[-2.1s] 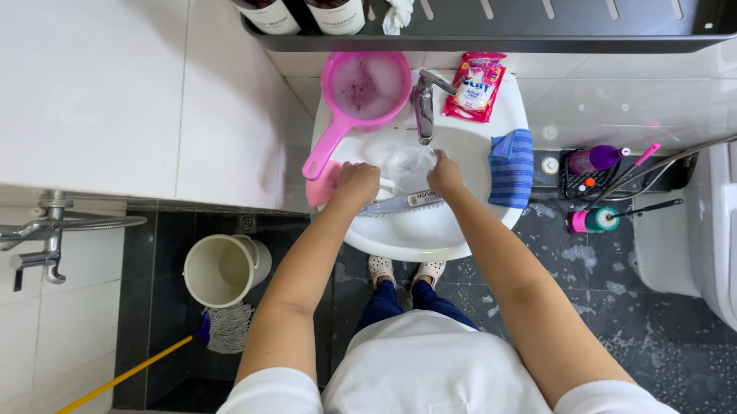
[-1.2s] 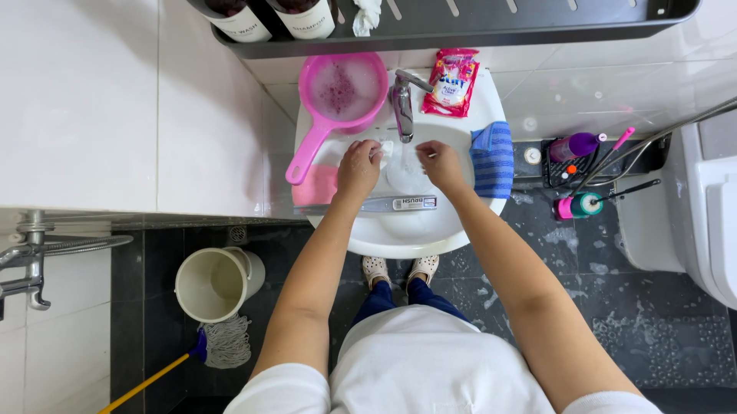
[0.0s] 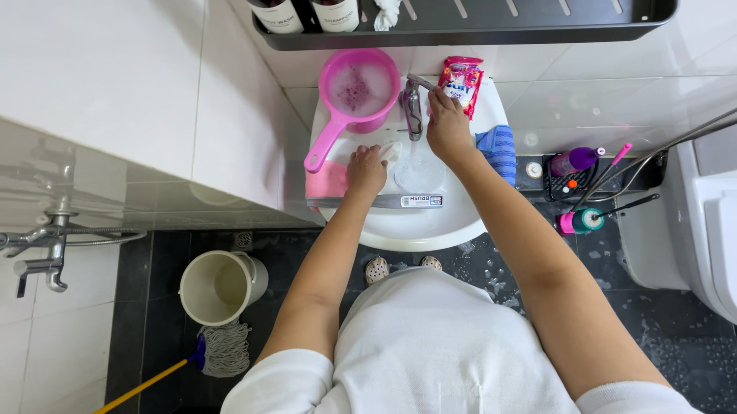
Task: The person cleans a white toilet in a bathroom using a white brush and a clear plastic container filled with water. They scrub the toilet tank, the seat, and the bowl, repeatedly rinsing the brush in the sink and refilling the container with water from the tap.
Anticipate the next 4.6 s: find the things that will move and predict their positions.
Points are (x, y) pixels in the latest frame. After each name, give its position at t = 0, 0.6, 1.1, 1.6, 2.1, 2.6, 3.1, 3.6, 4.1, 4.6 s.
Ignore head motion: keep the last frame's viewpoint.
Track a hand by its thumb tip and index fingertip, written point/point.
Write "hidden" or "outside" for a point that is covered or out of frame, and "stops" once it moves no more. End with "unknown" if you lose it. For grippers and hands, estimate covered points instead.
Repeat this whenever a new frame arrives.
white scrub brush: (388, 153) (383, 151) (387, 159) (393, 158) (404, 164) (401, 163) (395, 163) (454, 171) (654, 242) outside
clear plastic container: (419, 171) (419, 171) (419, 171) (419, 171) (419, 171) (425, 173) (425, 174) (490, 185) (660, 284) outside
left hand: (385, 163)/(377, 148) (380, 164)/(376, 156) (386, 177)/(382, 167) (389, 172)/(384, 165) (396, 175)/(393, 167) (395, 174)/(390, 164) (389, 178)/(384, 166) (443, 186)/(440, 173) (648, 263)/(635, 249) outside
right hand: (435, 119)/(433, 94) (436, 132)/(436, 124) (414, 147)/(415, 147) (443, 109)/(444, 93) (440, 116)/(435, 94) (438, 169)/(449, 153) (444, 183)/(443, 174) (509, 197)/(505, 189) (674, 305)/(665, 290) outside

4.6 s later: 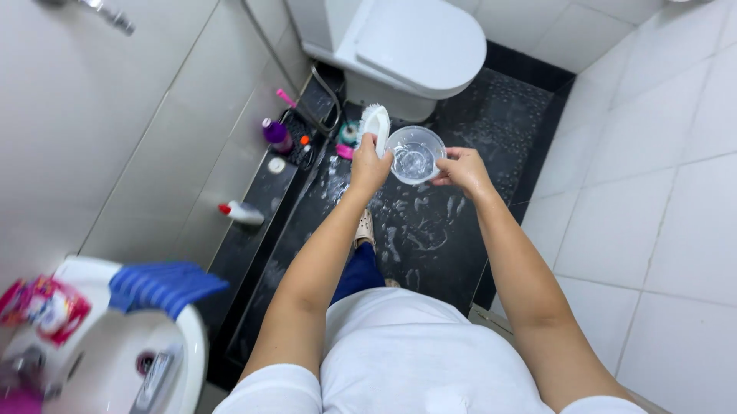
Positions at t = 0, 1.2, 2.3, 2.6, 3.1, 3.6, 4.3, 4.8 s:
white scrub brush: (374, 129) outside (395, 15) (378, 2) outside outside (436, 32) (390, 32)
clear plastic container: (415, 154) (456, 21) (424, 15) (425, 21) (460, 20) (480, 34) (485, 49) (443, 51)
left hand: (389, 149)/(377, 140) (435, 7)/(425, 14) (395, 17)/(395, 20) (381, 4)/(377, 4) outside outside (437, 35)/(434, 37) (389, 35)/(387, 34)
right hand: (437, 163)/(433, 155) (468, 20)/(470, 14) (427, 13)/(436, 15) (427, 18)/(438, 21) (459, 14)/(471, 17) (481, 26)/(489, 30) (487, 44)/(494, 45) (444, 45)/(457, 47)

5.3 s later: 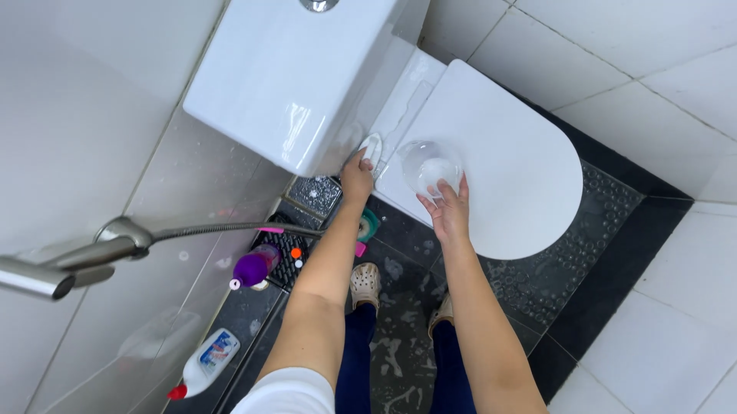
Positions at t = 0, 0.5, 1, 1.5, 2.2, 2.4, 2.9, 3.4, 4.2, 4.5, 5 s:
white scrub brush: (370, 152) (414, 91) (418, 134) (537, 203) (507, 215) (508, 216) (510, 216) (529, 222) (516, 242) (435, 219) (318, 167)
clear plastic container: (431, 168) (461, 117) (502, 180) (579, 223) (574, 206) (576, 203) (580, 207) (598, 208) (703, 233) (632, 223) (526, 175)
white toilet lid: (484, 161) (484, 161) (484, 161) (484, 161) (484, 161) (484, 161) (484, 161) (484, 161) (540, 159) (515, 126) (416, 50)
left hand: (367, 160)/(368, 148) (409, 106)/(408, 89) (425, 153)/(422, 137) (537, 214)/(534, 202) (525, 255)/(537, 215) (530, 262)/(533, 225) (518, 247)/(527, 224) (533, 252)/(560, 233) (546, 277)/(567, 243) (494, 243)/(488, 209) (379, 174)/(371, 132)
right hand: (439, 184)/(460, 170) (464, 134)/(485, 125) (506, 199)/(512, 190) (583, 239)/(577, 229) (579, 224)/(569, 213) (581, 221)/(570, 211) (586, 225)/(578, 214) (604, 231)/(591, 214) (725, 271)/(694, 243) (648, 255)/(625, 243) (540, 205)/(531, 204)

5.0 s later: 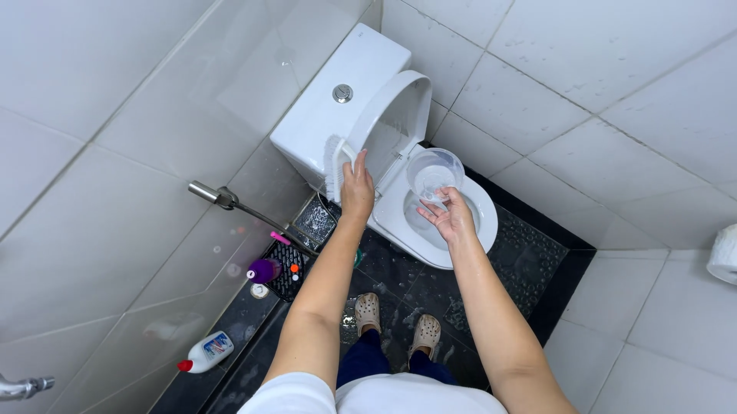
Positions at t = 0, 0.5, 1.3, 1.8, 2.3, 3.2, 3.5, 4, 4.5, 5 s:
white scrub brush: (337, 164) (341, 162) (387, 102) (388, 102) (392, 136) (392, 121) (375, 146) (371, 151) (398, 121) (410, 103)
clear plastic container: (435, 175) (436, 165) (433, 90) (432, 66) (474, 102) (428, 108) (414, 144) (423, 145) (443, 81) (472, 60)
left hand: (366, 172)/(364, 149) (359, 179)/(367, 149) (386, 97)/(376, 90) (391, 102)/(377, 93) (406, 145)/(400, 140) (393, 136)/(389, 126) (380, 163)/(378, 152) (382, 162)/(375, 151) (410, 127)/(403, 118) (427, 107)/(424, 95)
right hand: (442, 189)/(440, 190) (445, 176)/(441, 175) (447, 90)/(457, 87) (448, 60)/(438, 68) (484, 103)/(482, 106) (435, 112)/(447, 119) (419, 148)/(431, 148) (430, 155)/(438, 152) (432, 97)/(469, 83) (453, 90)/(488, 59)

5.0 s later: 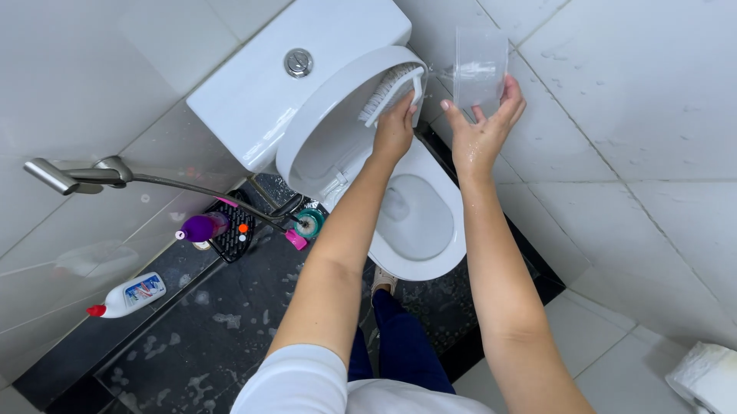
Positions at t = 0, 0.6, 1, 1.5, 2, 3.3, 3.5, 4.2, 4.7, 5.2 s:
white scrub brush: (393, 94) (393, 99) (376, 137) (342, 191) (186, 366) outside outside outside outside outside
clear plastic container: (480, 69) (461, 98) (441, 131) (393, 181) (254, 289) outside outside outside outside outside
left hand: (413, 105)/(413, 89) (403, 109)/(403, 94) (387, 144)/(386, 133) (347, 199)/(344, 187) (215, 351)/(209, 334) outside outside outside outside outside
right hand: (444, 103)/(503, 75) (438, 132)/(485, 108) (425, 163)/(460, 137) (387, 207)/(420, 177) (273, 309)/(302, 267) outside outside outside outside outside

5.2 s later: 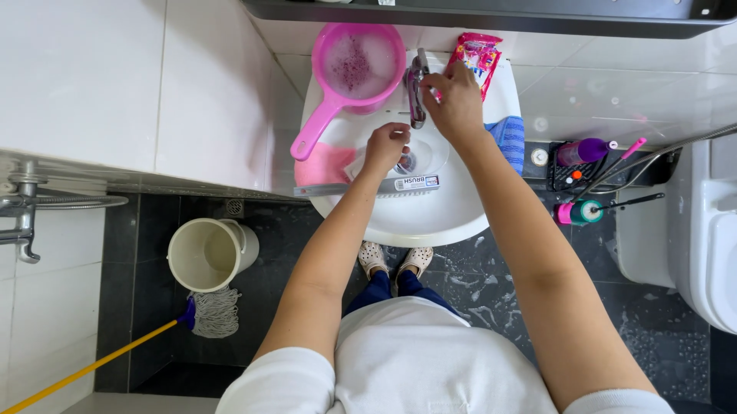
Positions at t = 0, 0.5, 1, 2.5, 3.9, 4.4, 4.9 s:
white scrub brush: (356, 168) (356, 168) (379, 148) (358, 163) (376, 133) (377, 136) (375, 140)
left hand: (407, 133)/(409, 129) (422, 123)/(428, 124) (377, 155)/(374, 152) (406, 131)/(408, 125) (380, 153)/(375, 144) (377, 153)/(376, 139) (373, 150)/(371, 137)
right hand: (425, 89)/(425, 82) (427, 142)/(425, 136) (393, 141)/(400, 143) (436, 146)/(432, 136) (433, 159)/(427, 151) (415, 157)/(417, 155) (419, 147)/(418, 143)

